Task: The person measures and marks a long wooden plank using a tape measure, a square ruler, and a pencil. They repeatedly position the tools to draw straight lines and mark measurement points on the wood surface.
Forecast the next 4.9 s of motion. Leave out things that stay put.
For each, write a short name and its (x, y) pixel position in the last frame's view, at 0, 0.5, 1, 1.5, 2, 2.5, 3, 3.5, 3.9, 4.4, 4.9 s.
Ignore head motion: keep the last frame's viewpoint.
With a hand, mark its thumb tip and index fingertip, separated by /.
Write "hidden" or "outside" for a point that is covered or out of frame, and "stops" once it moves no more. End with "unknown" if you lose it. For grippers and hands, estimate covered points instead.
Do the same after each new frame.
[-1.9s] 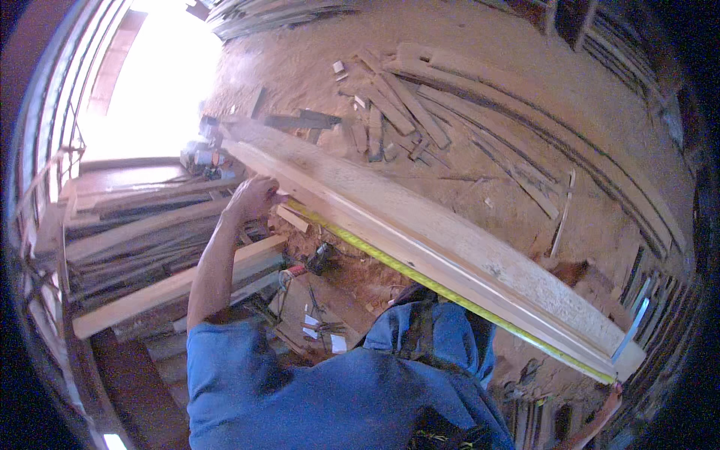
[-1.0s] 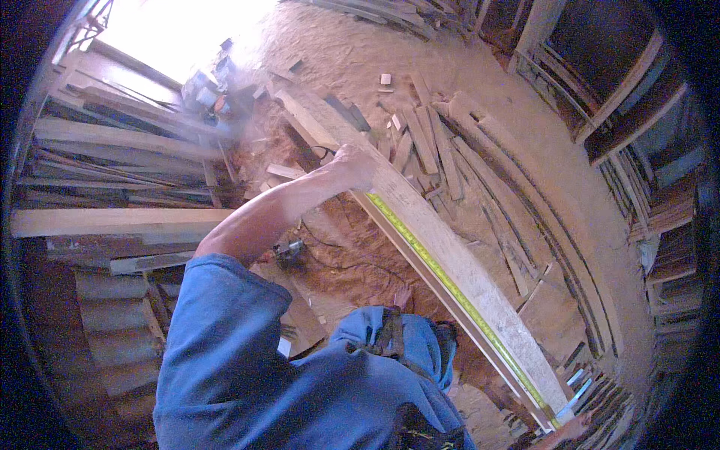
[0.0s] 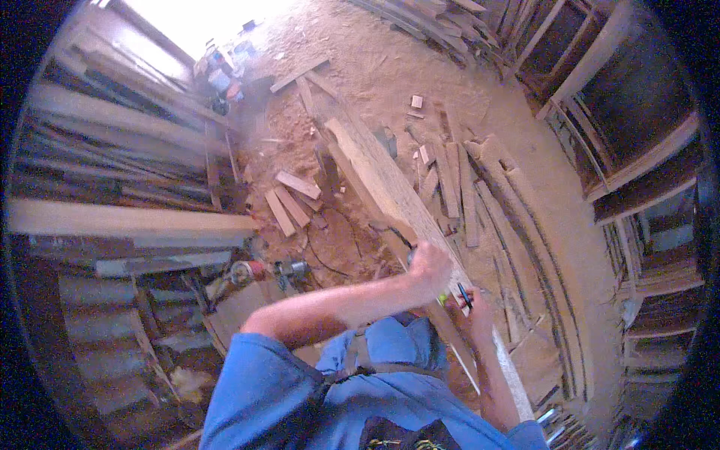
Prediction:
red tape measure with yellow blade: (433, 281) (413, 274) (318, 121) (328, 128) (331, 137) (310, 199) (307, 193) (310, 145) hidden hidden hidden
black pencil: (465, 296) (464, 303) (469, 310) (477, 314) (479, 320) (457, 293) (423, 252) (375, 197) (382, 250) (373, 324) (412, 448)
left hand: (433, 277)/(430, 272) (414, 264)/(410, 255) (325, 134)/(318, 125) (330, 129)/(323, 123) (332, 130)/(326, 126) (304, 161)/(306, 159) (301, 189)/(308, 188) (317, 131)/(325, 130) (335, 106)/(337, 93) (379, 124)/(381, 110) (462, 376)/(473, 372)
right hand: (448, 305)/(463, 298) (451, 317)/(469, 307) (451, 323)/(475, 315) (457, 329)/(480, 320) (459, 335)/(480, 326) (460, 372)/(463, 375) (509, 366)/(519, 369) (361, 178)/(368, 193) (361, 236)/(373, 238) (368, 315)/(371, 319) (413, 444)/(415, 441)

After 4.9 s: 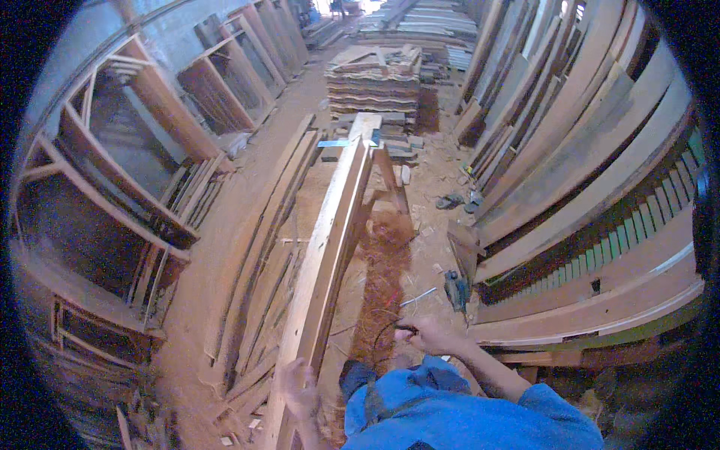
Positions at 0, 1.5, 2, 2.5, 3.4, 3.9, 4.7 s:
steel try square with black handle: (343, 143) (343, 143) (335, 202) (325, 300) outside outside outside
black pencil: (405, 327) hidden hidden (287, 283) outside outside outside
left hand: (307, 370)/(299, 364) (340, 206)/(332, 211) (332, 222)/(322, 226) (352, 332)/(323, 343) outside outside outside
right hand: (396, 338)/(398, 331) (381, 149)/(374, 143) (312, 155)/(308, 153) (306, 297)/(295, 297) outside outside outside

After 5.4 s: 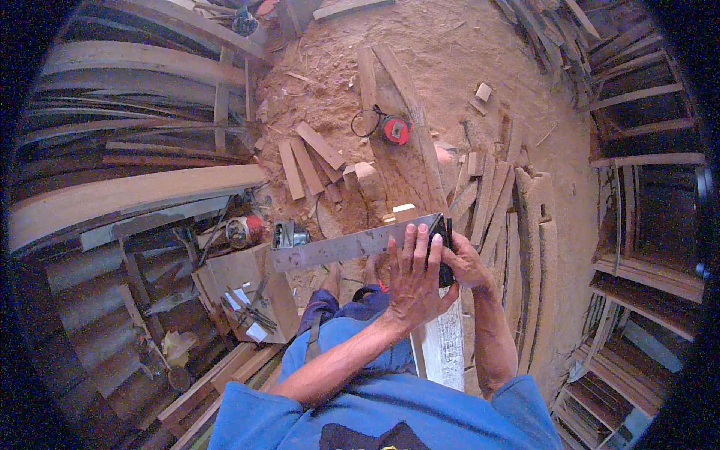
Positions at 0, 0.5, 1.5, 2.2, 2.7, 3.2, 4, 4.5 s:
steel try square with black handle: (369, 243) (368, 242) (363, 242) (368, 254) (343, 152) (346, 162) (354, 168) (355, 172)
black pencil: (448, 231) (467, 234) (446, 212) (454, 306) (415, 352) (410, 316) (404, 272) (405, 276)
left hand: (451, 279)/(435, 236) (454, 278)/(436, 235) (455, 278)/(434, 234) (372, 283)/(333, 251) (359, 171)/(365, 175) (394, 213)/(389, 201) (399, 207)/(392, 200) (404, 206)/(396, 201)
right hand: (434, 246)/(425, 236) (466, 221)/(456, 222) (429, 209)/(436, 211) (423, 305)/(427, 294) (390, 343)/(403, 324) (421, 312)/(407, 310) (391, 261)/(421, 256) (391, 266)/(420, 262)

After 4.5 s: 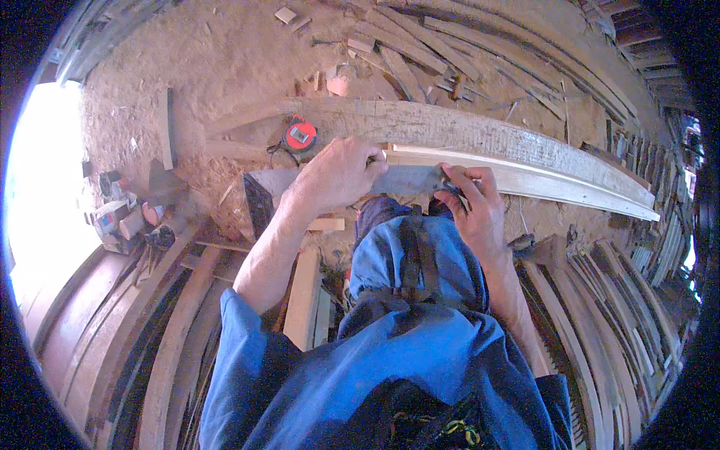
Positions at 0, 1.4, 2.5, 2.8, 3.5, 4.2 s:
black pencil: (453, 189) (460, 187) (460, 188) (461, 187) (509, 159) (502, 168)
right hand: (438, 198)/(446, 167) (441, 197)/(448, 169) (441, 197)/(449, 170) (443, 197)/(448, 170) (519, 143)/(488, 158) (463, 149)/(483, 166)

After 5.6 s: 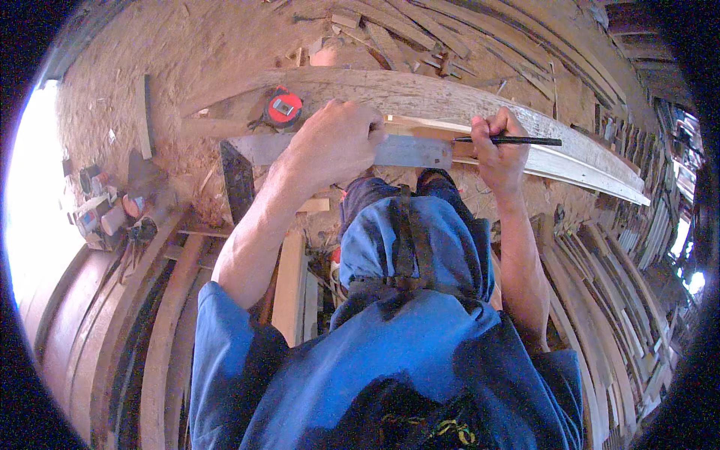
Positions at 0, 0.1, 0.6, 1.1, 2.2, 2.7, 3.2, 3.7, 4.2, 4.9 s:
black pencil: (510, 141) (509, 140) (508, 142) (504, 142) (508, 143) (501, 144) (500, 143) (501, 145) (490, 144) (474, 134)
right hand: (470, 119)/(491, 138) (471, 119)/(491, 138) (469, 119)/(490, 140) (464, 121)/(482, 139) (467, 120)/(484, 140) (461, 120)/(480, 141) (460, 118)/(479, 140) (462, 118)/(479, 141) (443, 114)/(468, 142) (425, 113)/(447, 130)

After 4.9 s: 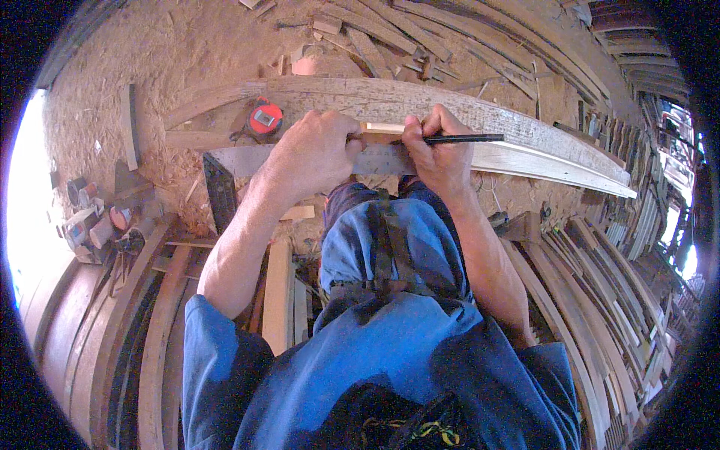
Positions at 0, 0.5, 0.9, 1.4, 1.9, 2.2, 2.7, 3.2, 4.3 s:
steel try square with black handle: (312, 160) (313, 159) (306, 165) (251, 248) (451, 187) (446, 200) (420, 188) stops
black pencil: (451, 138) (451, 140) (486, 150) (430, 260) (528, 141) (465, 92) (445, 98) stops
left hand: (355, 145)/(354, 141) (356, 146)/(354, 142) (346, 141)/(342, 139) (155, 235)/(160, 232) (405, 246)/(404, 246) (512, 148)/(485, 137) (489, 118)/(461, 115) stops
right hand: (402, 120)/(424, 136) (401, 120)/(425, 136) (470, 118)/(461, 142) (415, 244)/(390, 246) (511, 163)/(500, 153) (469, 122)/(460, 123) (451, 120)/(432, 125) stops

